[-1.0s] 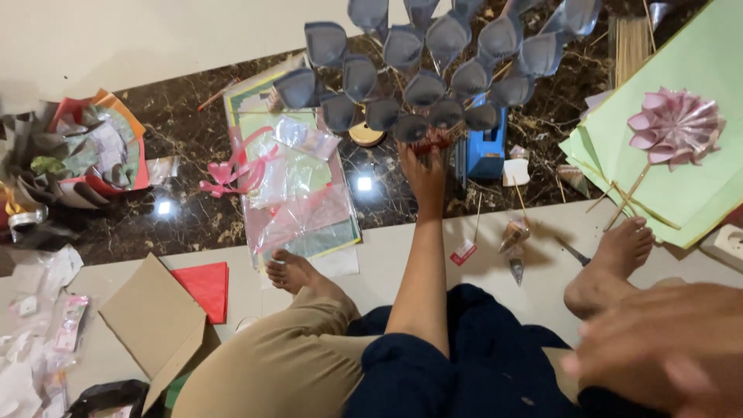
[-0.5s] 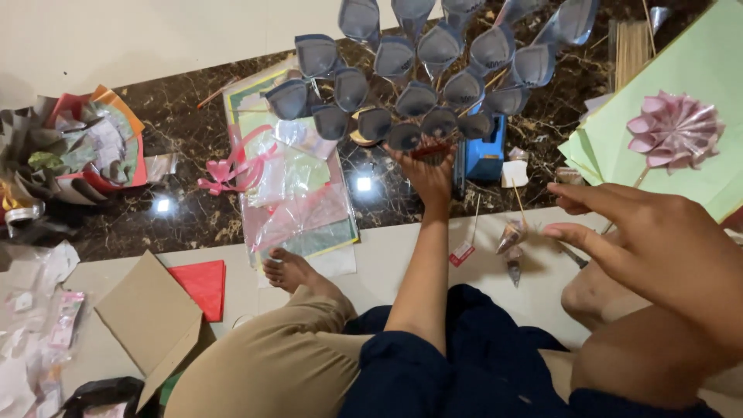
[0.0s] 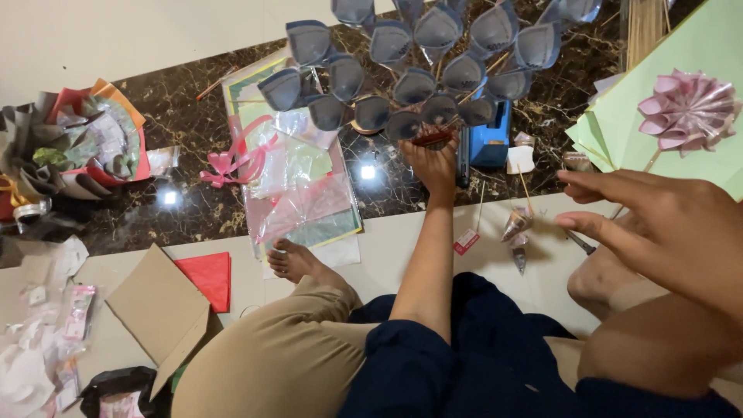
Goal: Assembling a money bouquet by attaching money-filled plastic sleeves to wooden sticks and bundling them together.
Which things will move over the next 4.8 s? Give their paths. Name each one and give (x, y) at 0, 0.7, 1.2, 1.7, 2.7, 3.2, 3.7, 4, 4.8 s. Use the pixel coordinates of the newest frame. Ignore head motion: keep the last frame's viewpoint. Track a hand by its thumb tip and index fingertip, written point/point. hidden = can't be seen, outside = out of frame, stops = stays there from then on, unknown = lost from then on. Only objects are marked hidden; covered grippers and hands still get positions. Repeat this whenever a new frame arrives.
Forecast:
blue money bouquet on sticks with patterned box base: (430, 75) (390, 72) (436, 76) (478, 85) (395, 88) (361, 96) (358, 95) (361, 97) (446, 74)
left hand: (424, 139)/(421, 138) (430, 138)/(390, 118) (453, 152)/(434, 118) (470, 159)/(469, 106) (465, 155)/(473, 124) (448, 161)/(451, 115) (435, 170)/(433, 116) (427, 168)/(424, 115) (463, 143)/(417, 131)
right hand: (576, 230)/(573, 184) (555, 217)/(555, 166) (474, 169)/(494, 110) (475, 158)/(493, 111) (434, 170)/(472, 120) (413, 171)/(453, 126) (417, 181)/(454, 133) (422, 178)/(455, 129) (460, 176)/(463, 126)

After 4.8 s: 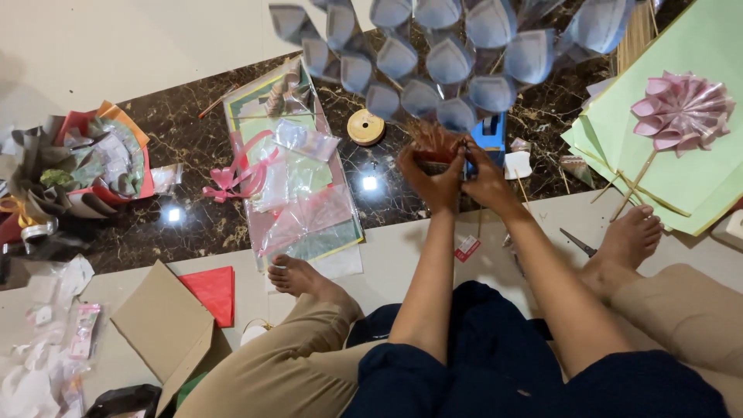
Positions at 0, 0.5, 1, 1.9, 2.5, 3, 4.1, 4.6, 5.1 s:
blue money bouquet on sticks with patterned box base: (443, 84) (454, 87) (445, 83) (466, 106) (459, 100) (457, 92) (453, 81) (459, 91) (459, 97)
left hand: (464, 151)/(417, 142) (473, 154)/(428, 149) (470, 151)/(429, 145) (459, 174)/(427, 164) (461, 161)/(421, 145) (455, 155)/(421, 139) (452, 150)/(425, 137) (457, 153)/(421, 137) (460, 175)/(423, 139)
right hand: (463, 185)/(464, 134) (475, 171)/(465, 163) (471, 168)/(460, 143) (479, 184)/(472, 174) (467, 185)/(467, 159) (453, 178)/(456, 148) (481, 164)/(478, 154) (455, 181)/(467, 141) (460, 181)/(469, 143)

